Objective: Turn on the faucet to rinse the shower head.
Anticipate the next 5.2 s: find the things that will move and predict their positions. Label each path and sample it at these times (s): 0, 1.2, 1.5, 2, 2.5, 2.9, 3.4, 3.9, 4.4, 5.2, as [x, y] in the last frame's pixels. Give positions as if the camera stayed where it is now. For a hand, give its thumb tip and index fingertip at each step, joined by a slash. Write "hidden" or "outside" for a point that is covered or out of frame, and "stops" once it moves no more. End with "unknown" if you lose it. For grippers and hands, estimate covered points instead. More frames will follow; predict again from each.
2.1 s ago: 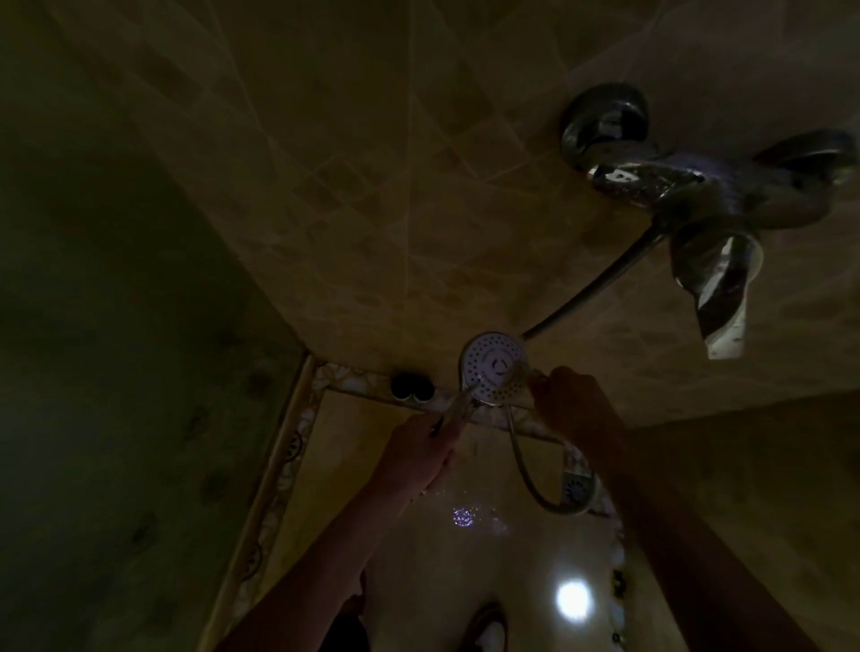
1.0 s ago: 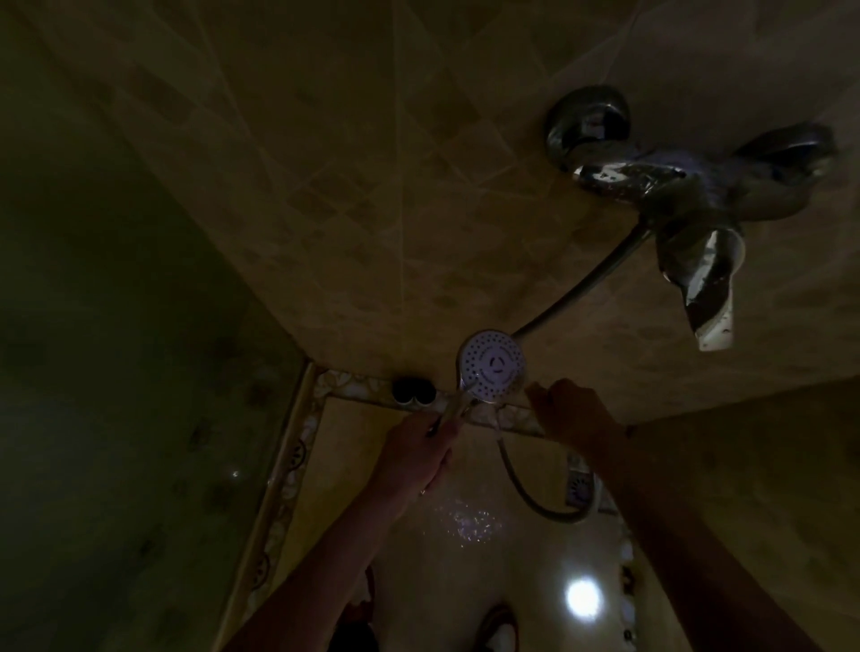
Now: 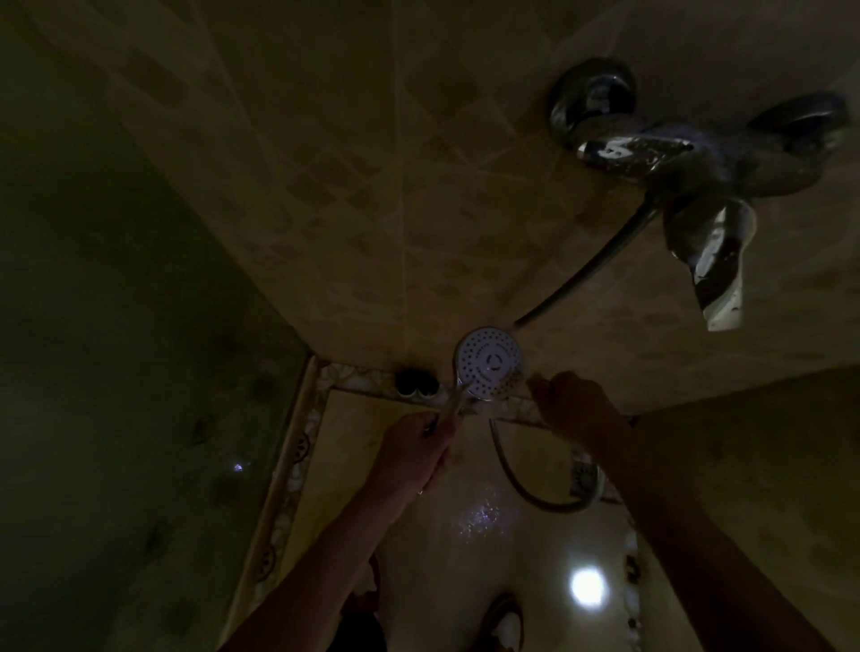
chrome handheld shower head: [473, 380] [463, 368] [454, 371] [454, 372] [458, 373] [461, 373] [455, 371] [460, 369] [469, 370] [467, 366]
flexible metal shower hose: [512, 479] [498, 470] [494, 470] [488, 474] [484, 480] [502, 476] [498, 476] [495, 477] [503, 472] [513, 468]
left hand: [456, 418]/[451, 447] [448, 408]/[438, 444] [438, 407]/[433, 440] [441, 408]/[434, 442] [444, 409]/[437, 443] [449, 410]/[443, 442] [445, 409]/[440, 440] [449, 408]/[443, 442] [461, 408]/[453, 444] [458, 404]/[451, 439]
right hand: [540, 373]/[544, 392] [488, 375]/[488, 369] [508, 378]/[512, 394] [515, 361]/[525, 387] [518, 356]/[529, 381] [493, 356]/[499, 378] unknown

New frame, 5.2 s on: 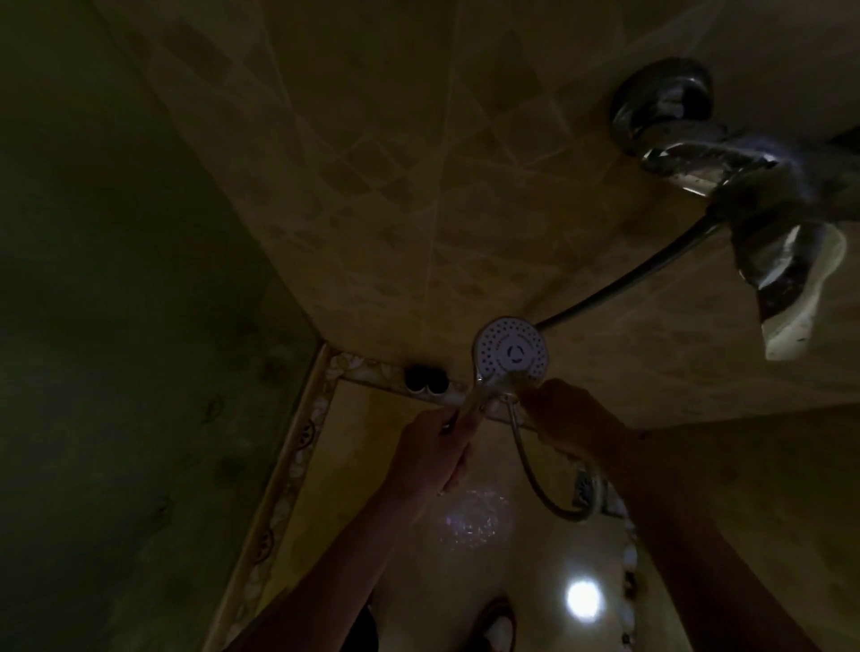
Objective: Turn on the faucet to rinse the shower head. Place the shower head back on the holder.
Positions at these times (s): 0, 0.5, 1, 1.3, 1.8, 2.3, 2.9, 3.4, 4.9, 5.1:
chrome handheld shower head: [493, 372] [495, 365] [490, 362] [483, 358] [484, 357] [486, 355] [496, 355] [488, 353] hidden hidden
flexible metal shower hose: [532, 481] [520, 475] [523, 467] [513, 463] [510, 459] [519, 458] [529, 457] [530, 457] outside hidden
left hand: [481, 411]/[471, 446] [480, 405]/[470, 438] [474, 402]/[464, 436] [467, 395]/[461, 428] [469, 395]/[462, 429] [472, 391]/[465, 425] [482, 393]/[475, 423] [473, 390]/[469, 420] outside unknown
right hand: [530, 387]/[535, 392] [521, 377]/[526, 395] [514, 367]/[516, 388] [539, 357]/[550, 367] [538, 350]/[546, 362] [551, 352]/[556, 349] [540, 419]/[555, 387] [565, 359]/[566, 377] outside unknown

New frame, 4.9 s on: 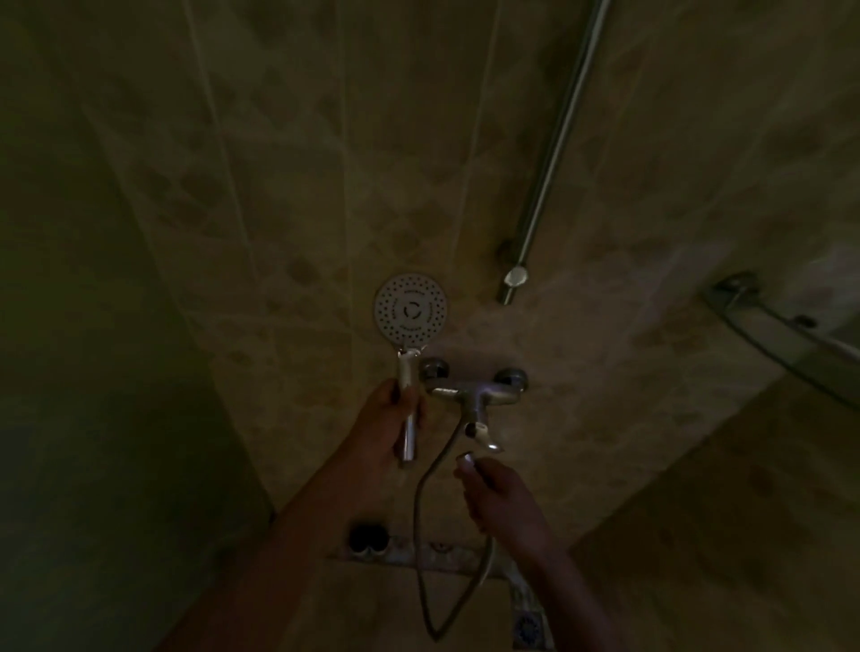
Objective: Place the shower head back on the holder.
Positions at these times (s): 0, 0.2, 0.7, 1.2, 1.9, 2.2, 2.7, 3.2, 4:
chrome handheld shower head: [410, 344] [451, 303] [575, 268] [583, 240] [588, 234] [592, 229] [587, 227] [584, 223] [635, 233]
flexible metal shower hose: [434, 636] [485, 631] [572, 609] [588, 581] [577, 573] [570, 582] [544, 601] [565, 603] [575, 628]
left hand: [413, 389]/[421, 406] [461, 355]/[467, 360] [573, 331]/[586, 339] [586, 289]/[615, 300] [579, 250]/[599, 269] [610, 278]/[620, 275] [614, 278]/[595, 266] [619, 261]/[612, 257] [665, 303]/[662, 291]
right hand: [460, 458]/[462, 492] [480, 445]/[483, 480] [563, 425]/[558, 461] [602, 404]/[600, 399] [604, 388]/[577, 404] [597, 384]/[571, 400] [588, 376]/[564, 394] [604, 371]/[582, 382] [632, 399]/[604, 407]

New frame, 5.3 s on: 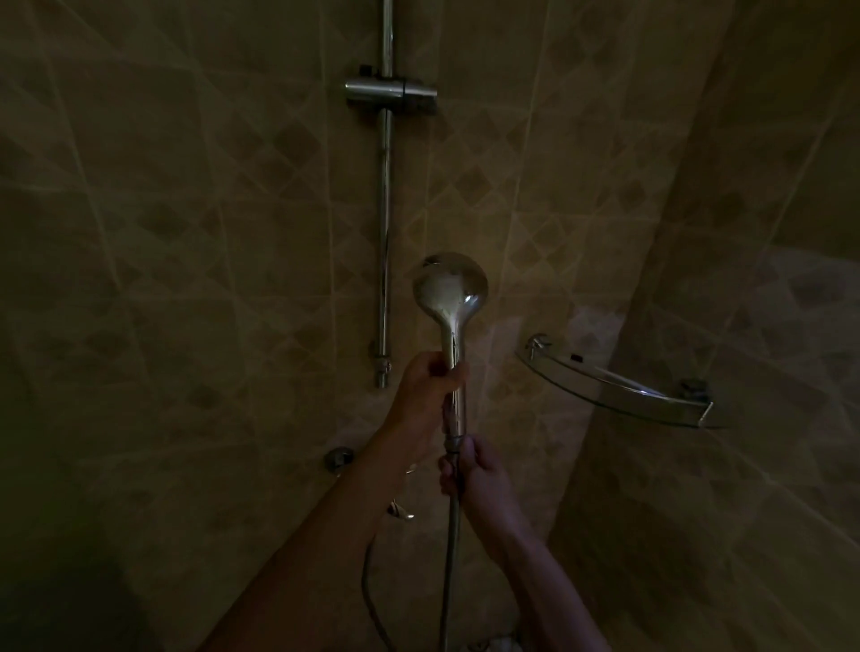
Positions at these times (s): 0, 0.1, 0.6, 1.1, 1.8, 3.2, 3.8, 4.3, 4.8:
chrome handheld shower head: [451, 332] [455, 332] [458, 329] [447, 339] [441, 340] [447, 338] [451, 330] [446, 334] [430, 361]
flexible metal shower hose: [445, 618] [444, 623] [448, 623] [459, 634] [446, 621] [449, 587] [451, 583] [446, 584] [438, 600]
left hand: [465, 367]/[462, 366] [457, 365]/[468, 371] [480, 364]/[467, 367] [445, 356]/[465, 373] [453, 364]/[463, 370] [454, 369]/[458, 364] [460, 374]/[466, 372] [452, 374]/[467, 372] [443, 385]/[454, 381]
right hand: [461, 437]/[440, 450] [463, 437]/[441, 451] [467, 438]/[445, 453] [474, 441]/[454, 458] [462, 434]/[443, 449] [463, 429]/[444, 441] [464, 436]/[440, 450] [464, 445]/[446, 456] [453, 477]/[439, 496]

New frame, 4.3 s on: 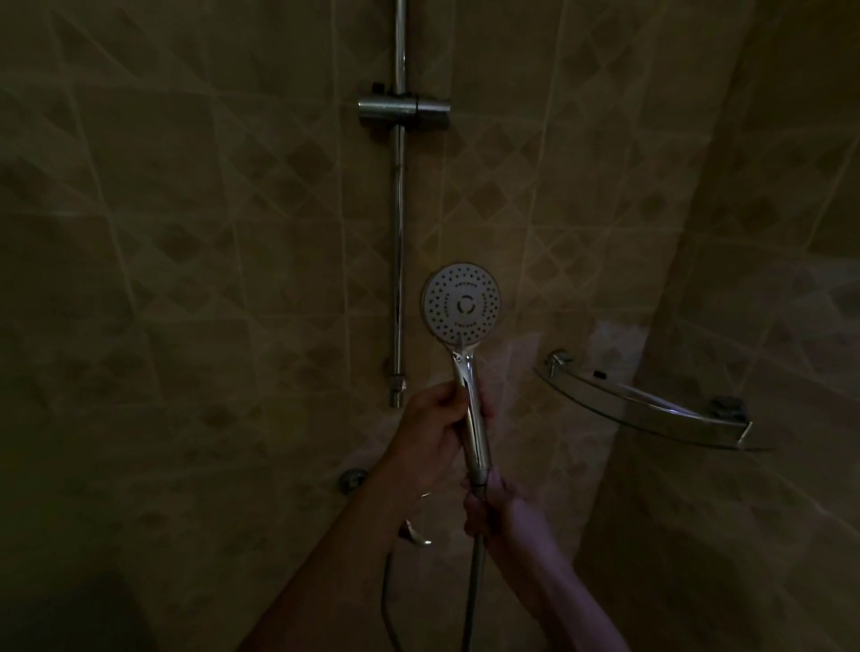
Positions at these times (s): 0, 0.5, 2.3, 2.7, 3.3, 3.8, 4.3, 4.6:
chrome handheld shower head: [464, 352] [448, 381] [491, 523] [511, 547] [523, 531] [548, 507] [547, 544] [552, 551]
flexible metal shower hose: [469, 625] [461, 644] outside outside outside outside outside outside
left hand: [471, 395]/[486, 392] [461, 406]/[473, 402] [379, 516]/[398, 534] [397, 506]/[421, 516] [403, 505]/[416, 511] [406, 500]/[412, 513] [406, 505]/[417, 524] [400, 494]/[414, 516]
right hand: [484, 471]/[466, 483] [474, 505]/[460, 527] [477, 574]/[472, 581] [515, 553]/[485, 576] [517, 545]/[502, 557] [543, 519]/[529, 528] [541, 557]/[530, 570] [548, 562]/[538, 570]

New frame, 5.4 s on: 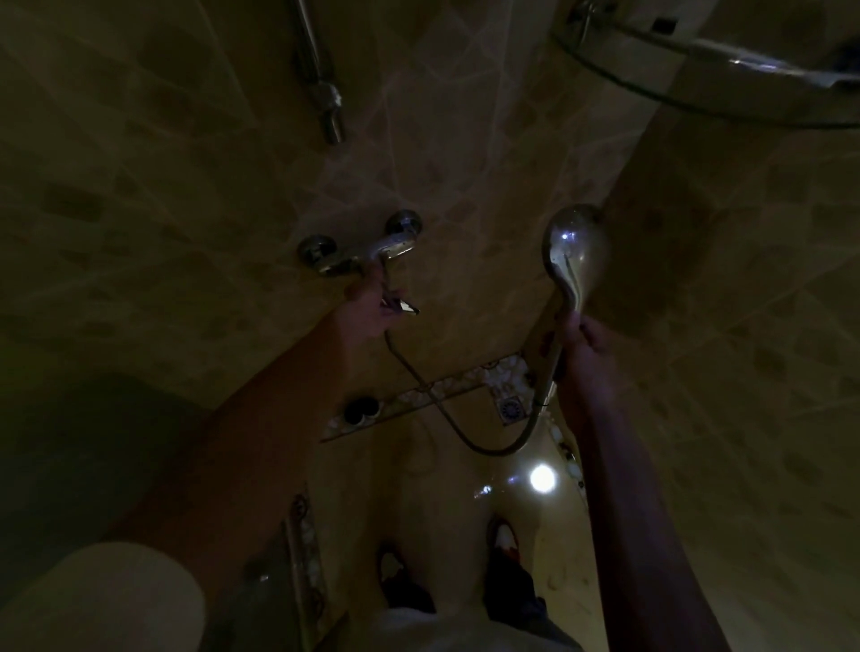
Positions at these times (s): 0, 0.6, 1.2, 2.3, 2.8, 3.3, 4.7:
chrome handheld shower head: [572, 296] [575, 295] [575, 288] [573, 290] [594, 293] [586, 292] [601, 283]
flexible metal shower hose: [470, 445] [464, 447] [464, 441] [447, 450] [453, 458] [453, 455] [463, 449]
left hand: [384, 254]/[394, 278] [384, 260]/[396, 279] [383, 255]/[389, 274] [389, 259]/[399, 279] [396, 273]/[398, 288] stops
right hand: [567, 311]/[550, 324] [568, 308]/[551, 321] [569, 304]/[552, 318] [567, 304]/[549, 314] [584, 311]/[567, 316] [576, 303]/[557, 315] [593, 297]/[572, 310]

